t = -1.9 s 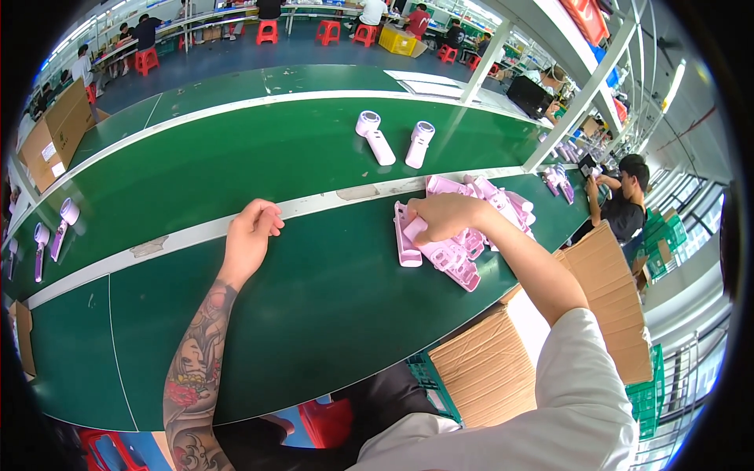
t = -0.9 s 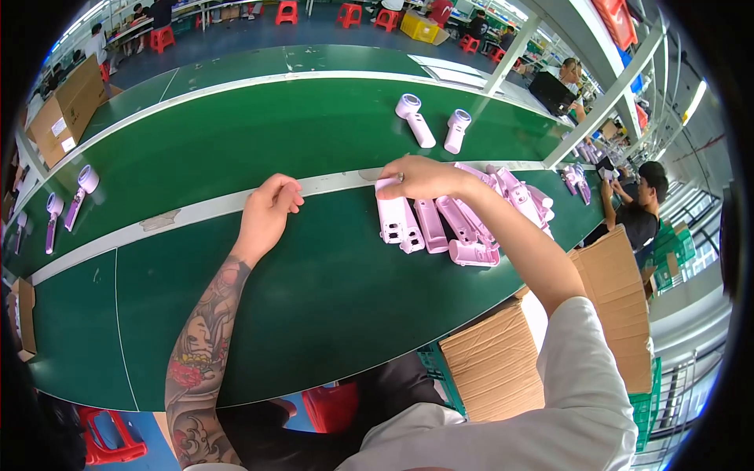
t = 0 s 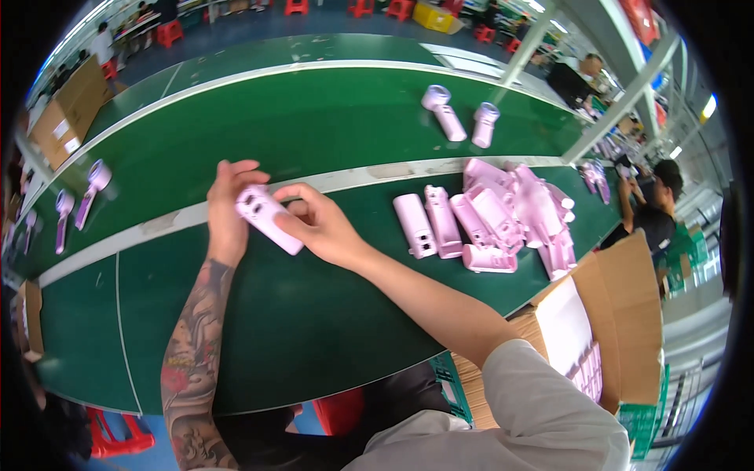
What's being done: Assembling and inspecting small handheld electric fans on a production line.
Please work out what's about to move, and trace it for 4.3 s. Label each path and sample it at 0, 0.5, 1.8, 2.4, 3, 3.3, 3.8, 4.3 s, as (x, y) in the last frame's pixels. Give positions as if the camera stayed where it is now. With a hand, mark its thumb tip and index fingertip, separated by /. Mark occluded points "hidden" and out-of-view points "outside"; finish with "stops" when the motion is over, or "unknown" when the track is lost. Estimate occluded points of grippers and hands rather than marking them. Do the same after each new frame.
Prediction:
pink fan handle cover: (270, 219) (252, 239) (288, 201) (266, 205) (269, 202) (266, 211) (290, 204) (323, 165)
lilac handheld fan body: (92, 191) (92, 191) (212, 170) (255, 176) (259, 176) (251, 188) (273, 182) (322, 151)
left hand: (223, 162)/(256, 166) (227, 162)/(239, 160) (212, 159)/(228, 160) (260, 177)/(282, 162) (296, 191)/(283, 165) (304, 207)/(293, 183) (247, 172)/(271, 184) (250, 174)/(272, 188)
right hand: (282, 214)/(278, 200) (283, 224)/(276, 200) (299, 200)/(293, 177) (290, 209)/(290, 171) (288, 217)/(291, 167) (290, 220)/(283, 172) (315, 177)/(290, 181) (337, 158)/(327, 157)

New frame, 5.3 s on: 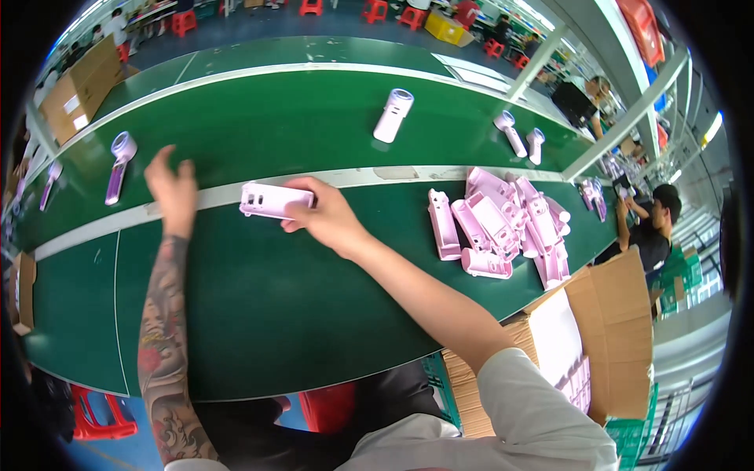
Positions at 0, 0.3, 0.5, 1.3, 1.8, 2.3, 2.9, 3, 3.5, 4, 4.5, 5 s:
pink fan handle cover: (277, 201) (291, 191) (295, 187) (287, 195) (279, 198) (276, 189) (271, 200) (273, 200) (277, 196) (297, 195) (295, 197) (437, 125)
lilac handheld fan body: (119, 165) (118, 160) (121, 159) (247, 173) (248, 173) (256, 166) (267, 173) (267, 175) (258, 175) (285, 176) (285, 176) (430, 115)
left hand: (181, 161)/(167, 149) (123, 170)/(104, 167) (125, 169)/(112, 169) (259, 167)/(270, 167) (264, 174)/(270, 167) (258, 171)/(269, 155) (287, 184)/(287, 166) (291, 188)/(288, 170) (301, 201)/(289, 181) (259, 174)/(282, 180) (267, 176)/(285, 181) (267, 177)/(284, 182)
right hand: (291, 203)/(283, 183) (291, 207)/(281, 186) (289, 205)/(278, 180) (301, 196)/(301, 164) (293, 205)/(298, 168) (291, 204)/(293, 165) (282, 218)/(283, 169) (282, 218)/(284, 170) (292, 214)/(285, 172) (319, 174)/(296, 183) (313, 169)/(294, 185) (367, 148)/(362, 138)

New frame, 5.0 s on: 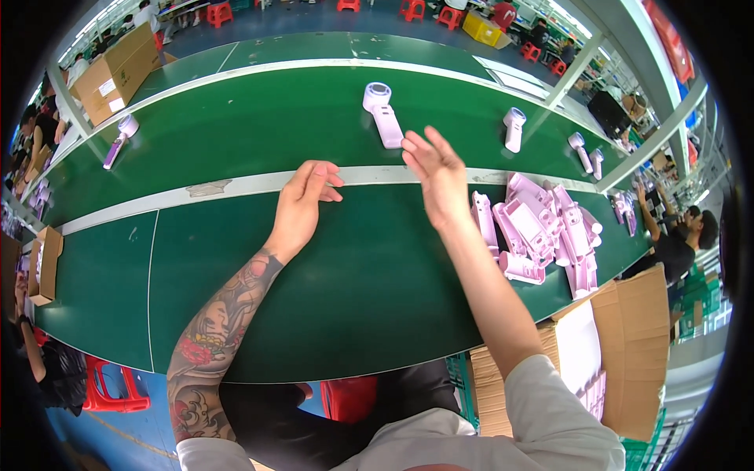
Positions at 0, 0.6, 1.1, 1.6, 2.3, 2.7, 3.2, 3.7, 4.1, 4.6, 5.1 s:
pink fan handle cover: (484, 223) (487, 232) (361, 220) (357, 203) (354, 199) (354, 201) (356, 201) (352, 199) (355, 189) (345, 186) (367, 187)
lilac handheld fan body: (120, 140) (120, 140) (120, 140) (120, 140) (120, 140) (120, 140) (120, 140) (120, 140) (120, 140) (169, 119) (270, 129)
left hand: (322, 165)/(338, 172) (321, 165)/(335, 172) (331, 173)/(343, 174) (328, 175)/(335, 176) (327, 175)/(333, 175) (327, 176)/(334, 176) (327, 176)/(335, 175) (322, 177)/(330, 175) (272, 149)/(267, 139) (156, 135)/(145, 134) (261, 134)/(272, 137)
right hand: (422, 145)/(417, 135) (474, 202)/(470, 186) (352, 194)/(338, 190) (334, 214)/(339, 179) (339, 218)/(338, 172) (341, 219)/(338, 173) (342, 216)/(338, 173) (342, 214)/(340, 173) (353, 198)/(359, 170) (357, 196)/(351, 180) (369, 185)/(361, 166)

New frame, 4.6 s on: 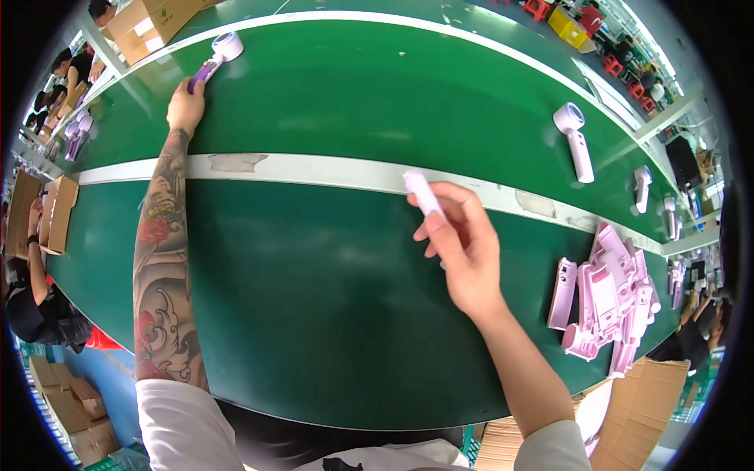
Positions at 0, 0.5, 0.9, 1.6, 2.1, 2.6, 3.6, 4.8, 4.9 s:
pink fan handle cover: (426, 206) (453, 212) (441, 217) (428, 222) (435, 210) (479, 225) (554, 150) stops
lilac handheld fan body: (214, 62) (326, 104) (400, 186) (439, 202) (421, 182) (474, 197) (555, 136) stops
left hand: (200, 77)/(188, 75) (320, 100)/(335, 105) (392, 148)/(411, 152) (435, 191)/(436, 166) (444, 216)/(432, 184) (404, 162)/(420, 183) (404, 173)/(414, 189) stops
right hand: (436, 214)/(431, 188) (454, 203)/(448, 173) (434, 212)/(446, 174) (414, 224)/(442, 164) (420, 225)/(436, 169) (489, 188)/(449, 193) (461, 196)/(455, 169) (442, 201)/(427, 191) (442, 199)/(427, 189)

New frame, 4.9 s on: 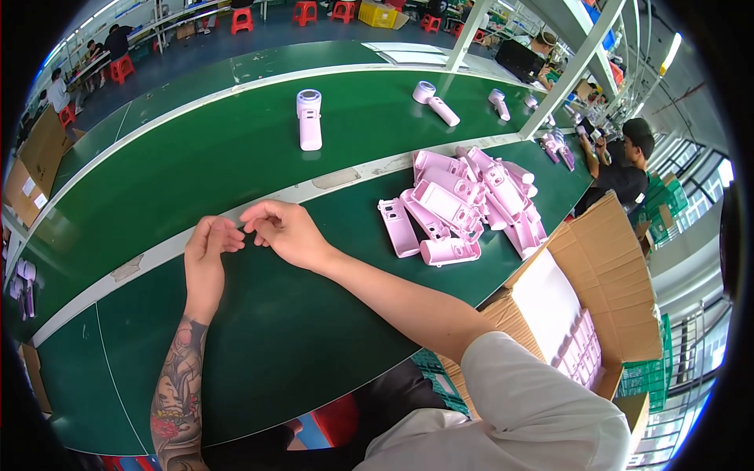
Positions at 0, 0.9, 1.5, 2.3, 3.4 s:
left hand: (218, 221)/(232, 228) (277, 418)/(329, 435) outside outside outside
right hand: (258, 221)/(246, 221) (275, 224)/(261, 224) (279, 219)/(270, 219) (267, 196)/(261, 198) (261, 190)/(254, 194)

